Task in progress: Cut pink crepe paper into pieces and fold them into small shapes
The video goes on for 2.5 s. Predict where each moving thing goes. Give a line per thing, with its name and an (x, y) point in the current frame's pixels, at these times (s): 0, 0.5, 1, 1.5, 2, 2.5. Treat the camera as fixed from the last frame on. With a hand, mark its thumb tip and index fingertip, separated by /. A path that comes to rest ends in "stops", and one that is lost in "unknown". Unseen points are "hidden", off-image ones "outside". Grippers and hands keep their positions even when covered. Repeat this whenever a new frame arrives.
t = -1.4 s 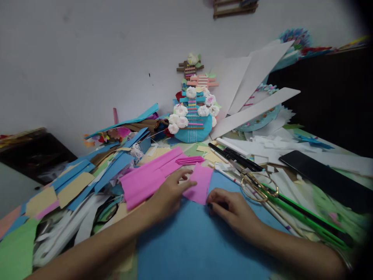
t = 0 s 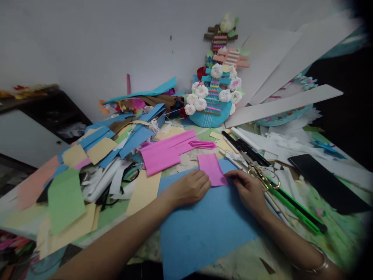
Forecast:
small flat pink crepe paper piece: (212, 170) (213, 177) (212, 181) (210, 187) stops
left hand: (207, 187)/(207, 188) (206, 189)/(208, 191) (204, 189)/(207, 195) (207, 216)/(213, 203) (202, 203)/(208, 206) (204, 199)/(208, 204)
right hand: (233, 179)/(226, 177) (221, 195)/(212, 191) (226, 194)/(214, 194) (226, 197)/(218, 197) (227, 202)/(220, 201) (226, 200)/(219, 206)

